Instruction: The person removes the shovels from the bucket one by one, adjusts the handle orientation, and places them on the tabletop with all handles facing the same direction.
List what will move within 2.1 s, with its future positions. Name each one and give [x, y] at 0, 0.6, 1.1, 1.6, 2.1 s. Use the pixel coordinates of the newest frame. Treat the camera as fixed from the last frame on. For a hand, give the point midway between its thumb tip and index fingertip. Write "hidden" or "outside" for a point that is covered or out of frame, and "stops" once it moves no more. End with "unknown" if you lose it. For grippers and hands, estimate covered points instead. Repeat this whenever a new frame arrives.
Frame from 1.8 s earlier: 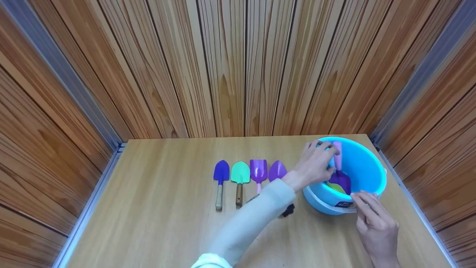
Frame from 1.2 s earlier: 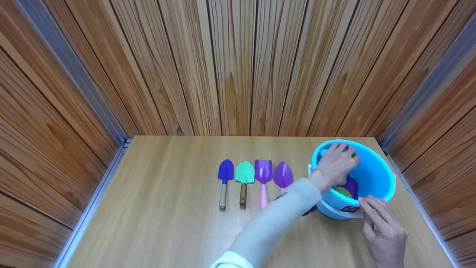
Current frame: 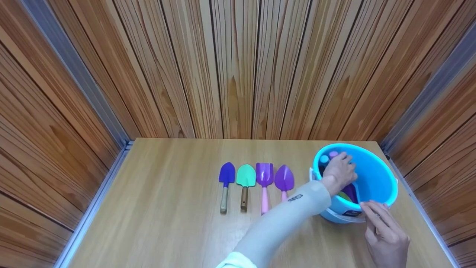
purple square shovel with pink handle: [347, 187] [350, 186] [347, 173] [340, 156] hidden
left hand: [346, 184] [345, 182] [340, 169] [331, 154] unknown

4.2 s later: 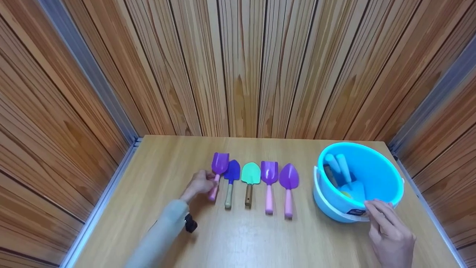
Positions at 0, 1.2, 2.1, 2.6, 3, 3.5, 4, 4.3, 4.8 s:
left hand: [219, 181] [216, 184] [258, 156] [333, 159] [364, 177] [363, 181] [351, 186] stops

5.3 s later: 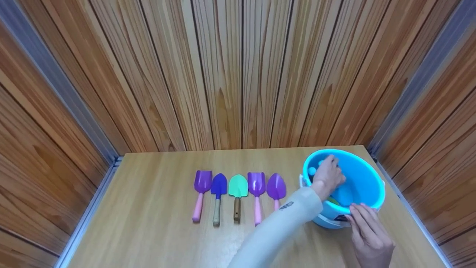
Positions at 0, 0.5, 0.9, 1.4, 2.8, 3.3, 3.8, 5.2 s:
light blue pointed shovel: [342, 189] [341, 182] [332, 167] [304, 156] [202, 167] [189, 174] [182, 184] [179, 196]
left hand: [333, 186] [329, 175] [322, 166] [296, 166] [209, 177] [194, 183] [186, 192] [182, 202]

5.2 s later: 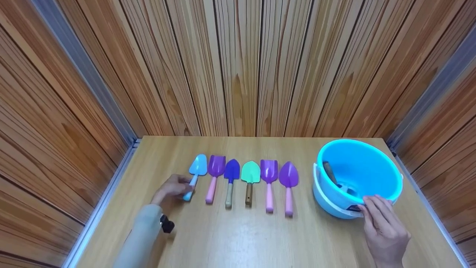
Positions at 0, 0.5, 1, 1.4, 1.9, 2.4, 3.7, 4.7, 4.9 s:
light blue square shovel: [344, 189] [344, 189] [344, 189] [344, 189] [344, 189] [344, 189] hidden [355, 167] [352, 163]
left hand: [196, 184] [194, 179] [219, 159] [258, 148] [310, 154] [353, 177] [353, 189] [351, 174] [348, 171]

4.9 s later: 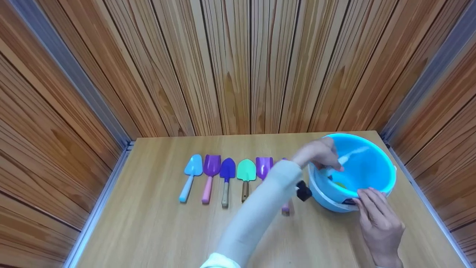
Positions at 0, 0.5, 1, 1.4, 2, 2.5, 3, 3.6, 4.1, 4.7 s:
light blue square shovel: [345, 158] [316, 147] [276, 158] [238, 161] [195, 159] [181, 160] [174, 166] [173, 172] stops
left hand: [343, 165] [315, 159] [274, 167] [239, 171] [196, 168] [180, 168] [173, 172] [171, 177] [172, 179] [172, 182]

